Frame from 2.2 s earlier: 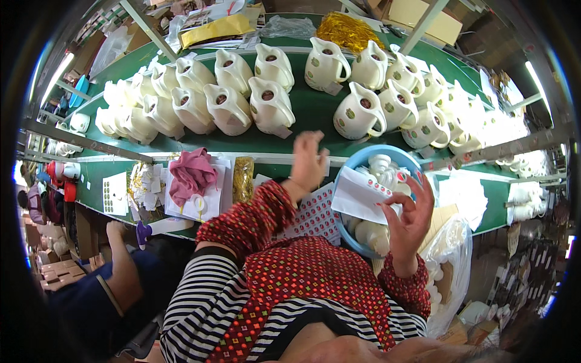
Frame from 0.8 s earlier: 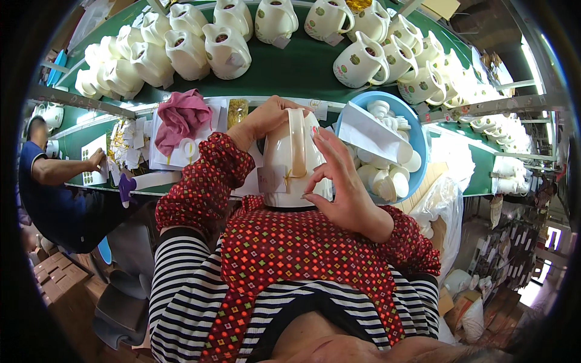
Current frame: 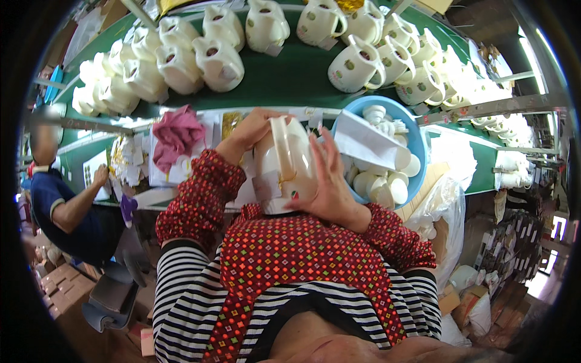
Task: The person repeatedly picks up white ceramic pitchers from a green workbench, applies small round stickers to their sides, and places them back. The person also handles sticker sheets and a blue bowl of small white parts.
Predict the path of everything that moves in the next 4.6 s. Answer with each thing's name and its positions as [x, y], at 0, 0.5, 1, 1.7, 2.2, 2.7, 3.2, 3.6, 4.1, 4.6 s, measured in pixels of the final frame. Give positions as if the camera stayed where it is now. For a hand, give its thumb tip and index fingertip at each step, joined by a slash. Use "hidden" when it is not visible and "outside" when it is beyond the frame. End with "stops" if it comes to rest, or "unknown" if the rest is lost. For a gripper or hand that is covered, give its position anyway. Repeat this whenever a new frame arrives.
white pitcher: [285, 165] [309, 61] [319, 59] stops
white pitcher: [267, 25] [267, 25] [267, 25] [264, 62] [279, 170] [280, 171] [264, 89] [287, 17] [288, 21] [290, 21]
white pitcher: [219, 64] [219, 64] [219, 64] [219, 64] [219, 64] [219, 64] [219, 64] [219, 64] [219, 64] [237, 69]
left hand: [288, 120]/[293, 121] [316, 72]/[321, 46] [269, 25]/outside [242, 39]/[248, 19] [275, 130]/[292, 123] [278, 130]/[294, 124] [265, 67]/[276, 38] [297, 16]/outside [278, 39]/[284, 8] [235, 67]/[240, 40]
right hand: [288, 205]/[311, 136] [326, 167]/[364, 114] [357, 136]/[376, 100] [344, 137]/[354, 102] [302, 214]/[296, 163] [287, 210]/[287, 153] [318, 187]/[351, 125] [336, 170]/[358, 131] [340, 159]/[346, 137] [342, 162]/[343, 154]

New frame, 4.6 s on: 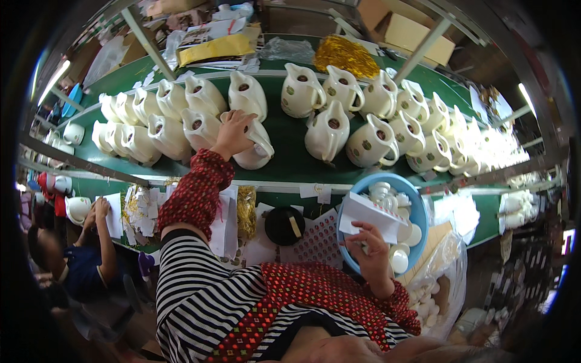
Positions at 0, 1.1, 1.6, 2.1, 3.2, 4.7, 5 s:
white pitcher: [251, 145] [284, 258] [286, 255] [291, 140] stops
white sheet of round stickers: [370, 218] [370, 218] [370, 218] [370, 219] [340, 254] [282, 290] [292, 285]
left hand: [249, 143]/[254, 115] [296, 214]/[313, 215] [287, 212]/[308, 208] [290, 142]/[298, 117] [341, 250]/[348, 236] [287, 290]/[289, 284] [291, 285]/[299, 275]
right hand: [346, 246]/[348, 240] [295, 292]/[299, 286] [289, 290]/[305, 235] [377, 239]/[384, 224] [354, 255]/[364, 238] [312, 287]/[304, 282] [326, 288]/[339, 271]

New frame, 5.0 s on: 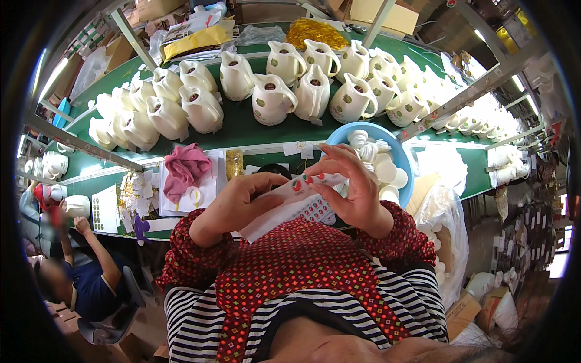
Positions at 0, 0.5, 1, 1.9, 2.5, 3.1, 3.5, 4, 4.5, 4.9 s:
white pitcher: [236, 75] [236, 75] [236, 75] [236, 75] [236, 75] [236, 75] [236, 75] [236, 75] [248, 74] [222, 84]
white sheet of round stickers: [283, 203] [286, 200] [285, 204] [299, 183] [298, 186] [285, 204] [289, 183] [281, 173] stops
left hand: [282, 195]/[288, 189] [283, 194]/[290, 184] [284, 195]/[289, 190] [286, 191]/[295, 165] [290, 188]/[290, 179] [290, 168]/[289, 169] [280, 151]/[280, 155] [252, 103]/[247, 86] [251, 79]/[248, 73] [227, 74]/[219, 66]
right hand: [315, 187]/[318, 146] [310, 196]/[313, 153] [304, 193]/[296, 153] [312, 177]/[310, 131] [305, 181]/[290, 137] [302, 167]/[298, 142] [303, 162]/[304, 125] [333, 167]/[349, 130] [349, 166]/[360, 132] [340, 151]/[355, 113]

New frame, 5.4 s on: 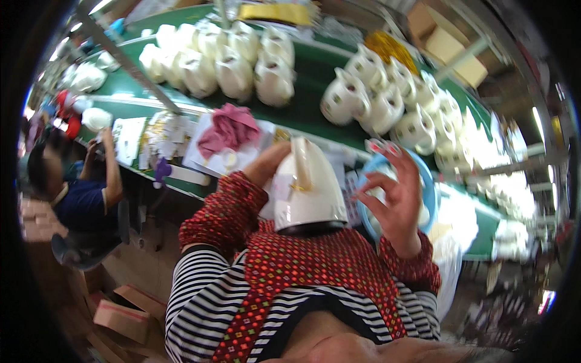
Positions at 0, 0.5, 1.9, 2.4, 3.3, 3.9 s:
white pitcher: [307, 186] [313, 199] [322, 59] [338, 58] stops
white pitcher: [274, 80] [274, 80] [274, 80] [274, 80] [286, 87] [312, 175]
left hand: [302, 142]/[311, 151] [318, 150]/[325, 162] [325, 49]/[323, 33] [340, 60]/[338, 52] [285, 78]/[292, 62] [327, 134]/[338, 146]
right hand: [360, 196]/[391, 145] [334, 235]/[358, 179] [358, 204]/[398, 165] [365, 183]/[396, 159] [373, 181]/[397, 156] [327, 197]/[340, 158]

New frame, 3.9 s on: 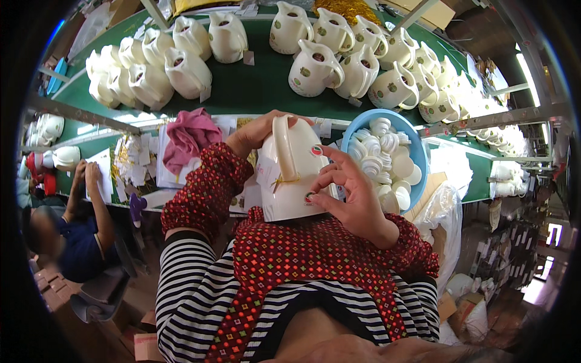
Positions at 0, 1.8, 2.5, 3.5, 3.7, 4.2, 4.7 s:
white pitcher: [292, 170] [275, 66] stops
white pitcher: [228, 37] [228, 37] [217, 23] [280, 178] [280, 178] [279, 176] [253, 126]
left hand: [297, 121]/[312, 128] [226, 40]/[226, 15] [210, 24]/outside [273, 132]/[286, 138] [275, 129]/[288, 135] [272, 127]/[285, 132] [247, 83]/[254, 76]
right hand: [314, 198]/[318, 151] [336, 145]/[336, 141] [329, 140]/[331, 133] [306, 218]/[307, 202] [303, 212]/[304, 199] [295, 209]/[297, 179] [303, 193]/[322, 135]

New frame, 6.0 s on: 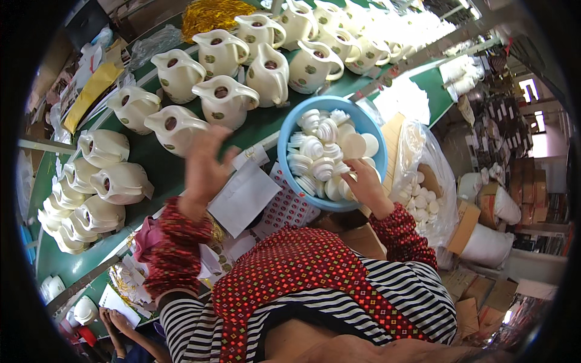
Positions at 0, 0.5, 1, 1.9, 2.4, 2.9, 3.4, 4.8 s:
white sheet of round stickers: [243, 197] [243, 197] [253, 199] [225, 304] [254, 338] [269, 334] [256, 337] [246, 342]
left hand: [233, 152]/[227, 131] [279, 167]/[275, 153] [223, 201]/[223, 199] [229, 280]/[211, 263] [233, 294]/[228, 285] [224, 289]/[222, 285] [213, 285]/[211, 280] [223, 277]/[214, 276]
right hand: [342, 175]/[345, 160] [332, 180]/[336, 154] [296, 223]/[287, 210] [229, 278]/[222, 252] [248, 282]/[244, 280] [256, 270]/[246, 263] [262, 284]/[256, 287] [238, 276]/[206, 296]

